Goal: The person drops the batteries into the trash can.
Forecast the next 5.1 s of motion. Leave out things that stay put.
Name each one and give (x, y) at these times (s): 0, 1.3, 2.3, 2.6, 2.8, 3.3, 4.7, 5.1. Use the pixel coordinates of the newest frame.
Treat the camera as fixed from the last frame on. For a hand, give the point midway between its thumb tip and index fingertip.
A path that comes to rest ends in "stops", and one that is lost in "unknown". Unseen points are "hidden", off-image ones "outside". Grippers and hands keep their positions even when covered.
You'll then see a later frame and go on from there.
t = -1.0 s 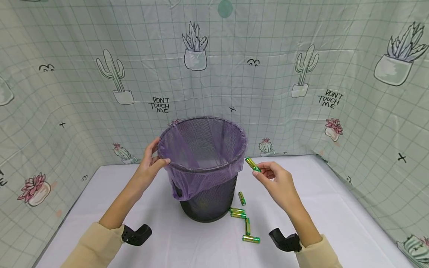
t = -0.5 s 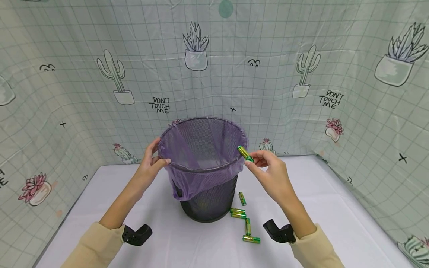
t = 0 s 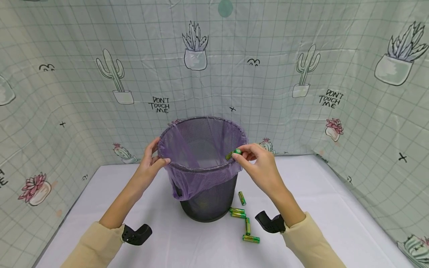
green and gold battery: (251, 239) (251, 239) (251, 239) (251, 239) (251, 239) (252, 239) (251, 238) (250, 225)
right hand: (237, 154) (250, 163) (256, 204) (258, 216) (258, 223) (258, 239) (259, 239) (257, 227)

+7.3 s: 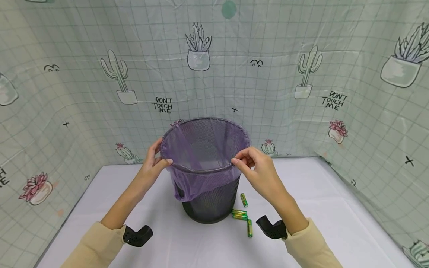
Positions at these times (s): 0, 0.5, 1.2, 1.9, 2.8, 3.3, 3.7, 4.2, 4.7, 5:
green and gold battery: (249, 228) (249, 228) (249, 228) (249, 228) (249, 228) (251, 230) (250, 231) (251, 230) (248, 224) (247, 211)
right hand: (235, 161) (239, 164) (246, 188) (251, 214) (252, 228) (254, 231) (255, 232) (255, 232) (252, 224) (251, 211)

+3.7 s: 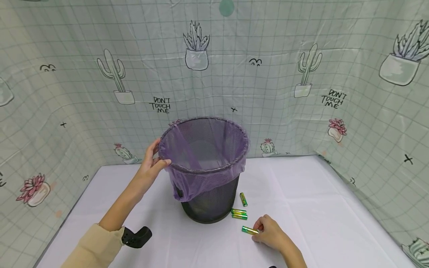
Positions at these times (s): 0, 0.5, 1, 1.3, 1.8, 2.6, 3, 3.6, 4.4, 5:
green and gold battery: (250, 231) (250, 231) (248, 224) (246, 212) (246, 186) (239, 167) (236, 162) (226, 160) hidden hidden
right hand: (255, 232) (254, 231) (251, 224) (250, 211) (251, 188) (245, 167) (242, 162) (229, 160) (235, 162) (246, 178)

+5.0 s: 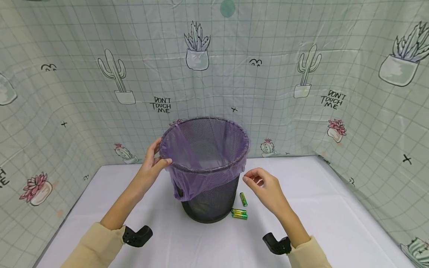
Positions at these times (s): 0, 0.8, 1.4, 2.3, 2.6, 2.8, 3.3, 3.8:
green and gold battery: (239, 217) (239, 217) (239, 217) (240, 218) (240, 217) (240, 217) (240, 218) (241, 205)
right hand: (246, 177) (248, 205) (248, 214) (248, 219) (248, 219) (247, 219) (247, 218) (249, 207)

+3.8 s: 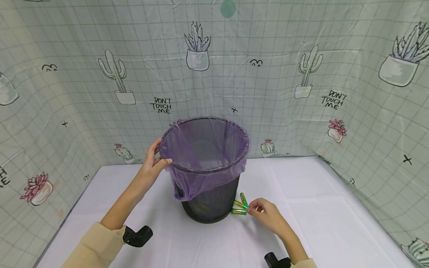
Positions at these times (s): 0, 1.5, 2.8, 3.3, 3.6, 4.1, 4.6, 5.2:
green and gold battery: (241, 205) (251, 153) hidden hidden hidden hidden hidden hidden
right hand: (249, 207) (258, 161) (238, 159) (251, 164) (250, 175) (250, 191) (249, 198) (249, 203)

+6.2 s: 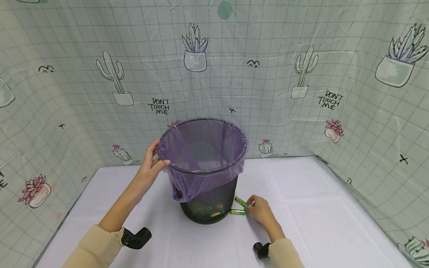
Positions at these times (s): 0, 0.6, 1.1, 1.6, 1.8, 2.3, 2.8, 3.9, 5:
green and gold battery: (241, 202) (242, 204) (244, 201) (251, 184) (253, 175) (251, 155) (236, 148) hidden hidden
right hand: (248, 205) (249, 205) (251, 202) (257, 187) (259, 179) (257, 161) (246, 152) (244, 151) (246, 187)

